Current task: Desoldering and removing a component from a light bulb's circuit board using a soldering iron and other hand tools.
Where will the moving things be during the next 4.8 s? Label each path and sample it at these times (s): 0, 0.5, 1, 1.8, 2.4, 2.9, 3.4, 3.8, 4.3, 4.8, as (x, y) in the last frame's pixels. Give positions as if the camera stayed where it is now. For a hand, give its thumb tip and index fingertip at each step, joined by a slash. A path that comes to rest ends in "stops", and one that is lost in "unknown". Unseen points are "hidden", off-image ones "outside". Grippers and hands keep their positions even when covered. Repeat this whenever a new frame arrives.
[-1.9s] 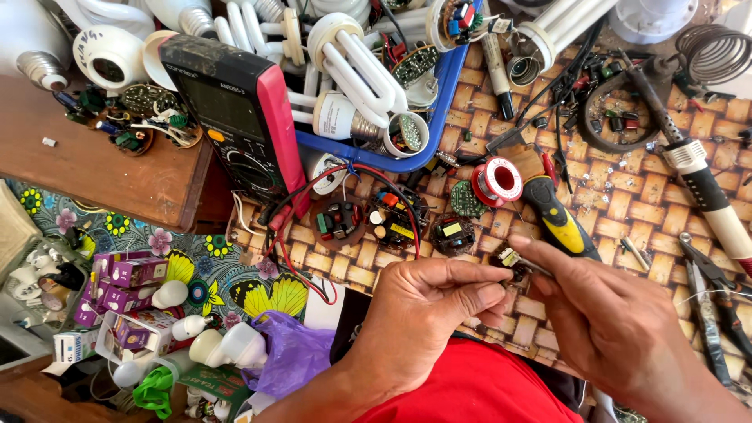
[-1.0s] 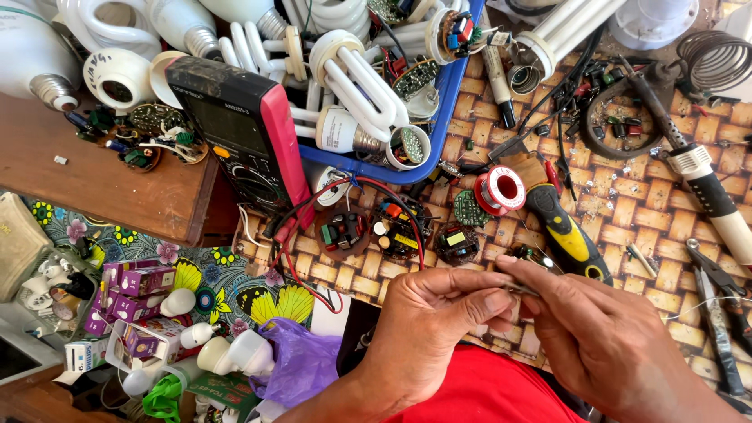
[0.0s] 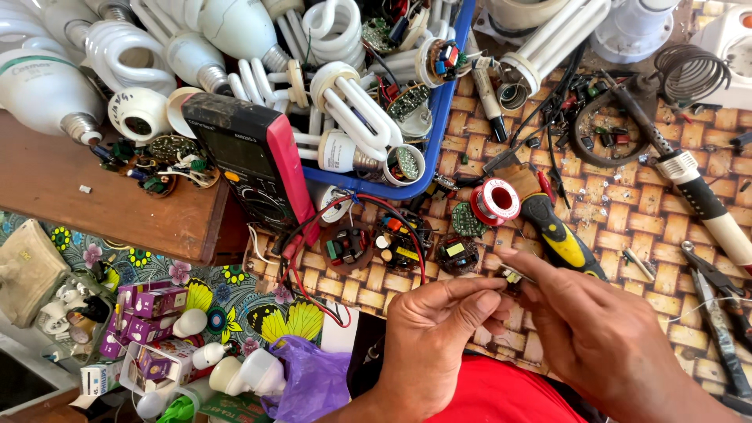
green utility knife: (524, 277) (500, 291) (498, 293) (498, 298) (502, 305) (504, 312) (506, 313) (552, 303) (517, 324) (497, 311)
tiny electronic component with wire leads: (505, 291) hidden hidden hidden hidden hidden hidden (520, 318) hidden hidden
left hand: (496, 298)/(504, 283) (497, 305)/(502, 284) (499, 307)/(506, 288) (503, 310)/(512, 287) (503, 313)/(512, 288) (496, 316)/(512, 297) (499, 319)/(512, 305) (513, 328)/(518, 306) (513, 326)/(514, 302) (499, 321)/(500, 300)
right hand: (535, 296)/(508, 256) (525, 306)/(502, 261) (533, 307)/(500, 258) (525, 314)/(501, 265) (528, 321)/(506, 269) (532, 325)/(506, 276) (536, 329)/(508, 284) (555, 324)/(538, 276) (541, 332)/(519, 281) (534, 324)/(509, 274)

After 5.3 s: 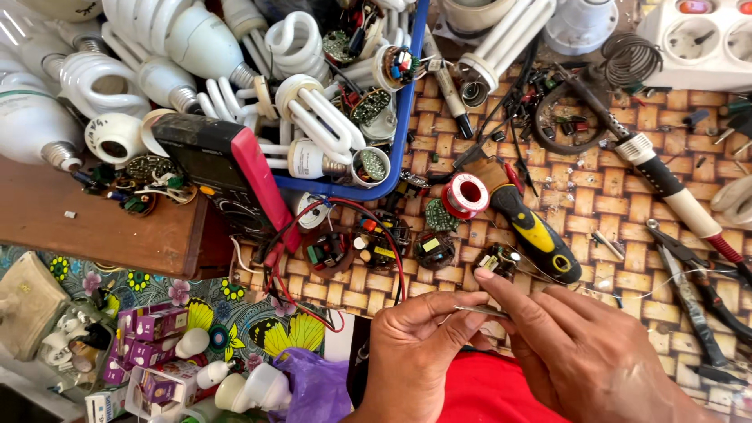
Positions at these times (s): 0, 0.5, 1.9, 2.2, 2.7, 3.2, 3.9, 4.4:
green utility knife: (486, 311) (480, 306) (497, 292) (473, 301) (478, 292) (474, 308) (486, 300) (473, 300)
right hand: (511, 323)/(487, 272) (508, 314)/(480, 266) (511, 305)/(490, 257) (503, 303)/(476, 263) (501, 299)/(480, 257) (497, 314)/(478, 265) (505, 307)/(487, 261) (500, 311)/(477, 264)

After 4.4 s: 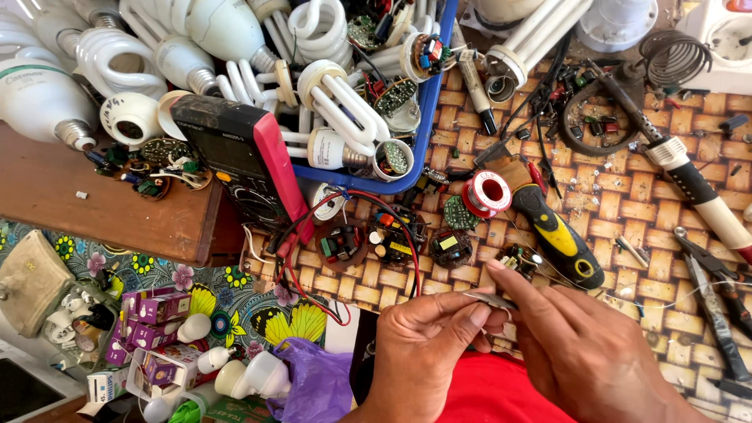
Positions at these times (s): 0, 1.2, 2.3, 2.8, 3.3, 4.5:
green utility knife: (493, 301) (521, 297) (510, 337) (515, 338) (522, 339) (522, 336)
left hand: (485, 311)/(493, 293) (500, 327)/(506, 311) (500, 344)/(508, 324) (505, 346)/(515, 330) (500, 335)/(501, 313) (497, 342)/(485, 315)
right hand: (521, 313)/(500, 264) (539, 306)/(521, 259) (530, 352)/(496, 295) (533, 362)/(495, 301) (531, 341)/(514, 292) (527, 344)/(504, 290)

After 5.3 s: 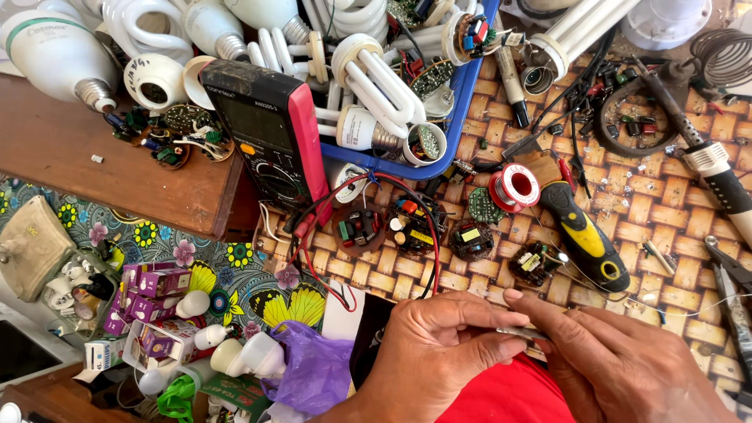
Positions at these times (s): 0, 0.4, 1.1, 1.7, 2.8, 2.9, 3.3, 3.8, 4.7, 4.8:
green utility knife: (524, 334) (519, 324) (523, 318) (545, 310) (507, 310) (506, 310) (512, 302) (510, 304) (499, 304) (495, 306)
tiny electronic component with wire leads: hidden hidden hidden (514, 314) hidden hidden hidden hidden (492, 320) (499, 316)
left hand: (519, 347)/(521, 320) (515, 335)/(517, 314) (513, 330)/(518, 305) (508, 320)/(514, 301) (501, 316)/(507, 289) (501, 316)/(506, 290) (493, 304)/(500, 283) (499, 307)/(504, 285) (497, 306)/(505, 282) (502, 313)/(507, 286)
right hand: (544, 349)/(521, 296) (540, 330)/(515, 284) (538, 335)/(512, 287) (544, 325)/(524, 280) (528, 321)/(516, 270) (528, 321)/(515, 270) (538, 316)/(518, 267) (533, 319)/(512, 267) (530, 311)/(511, 259) (530, 309)/(509, 261)

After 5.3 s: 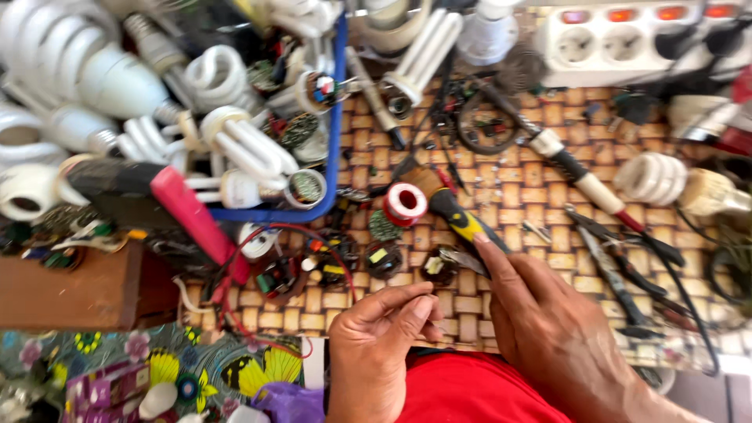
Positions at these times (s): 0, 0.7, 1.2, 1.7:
green utility knife: (468, 261) outside outside hidden
tiny electronic component with wire leads: (432, 294) (614, 273) (600, 263) (545, 276)
left hand: (428, 304)/(432, 289) (613, 282)/(614, 269) (598, 274)/(595, 255) (543, 287)/(537, 268)
right hand: (500, 290)/(481, 240) outside outside unknown

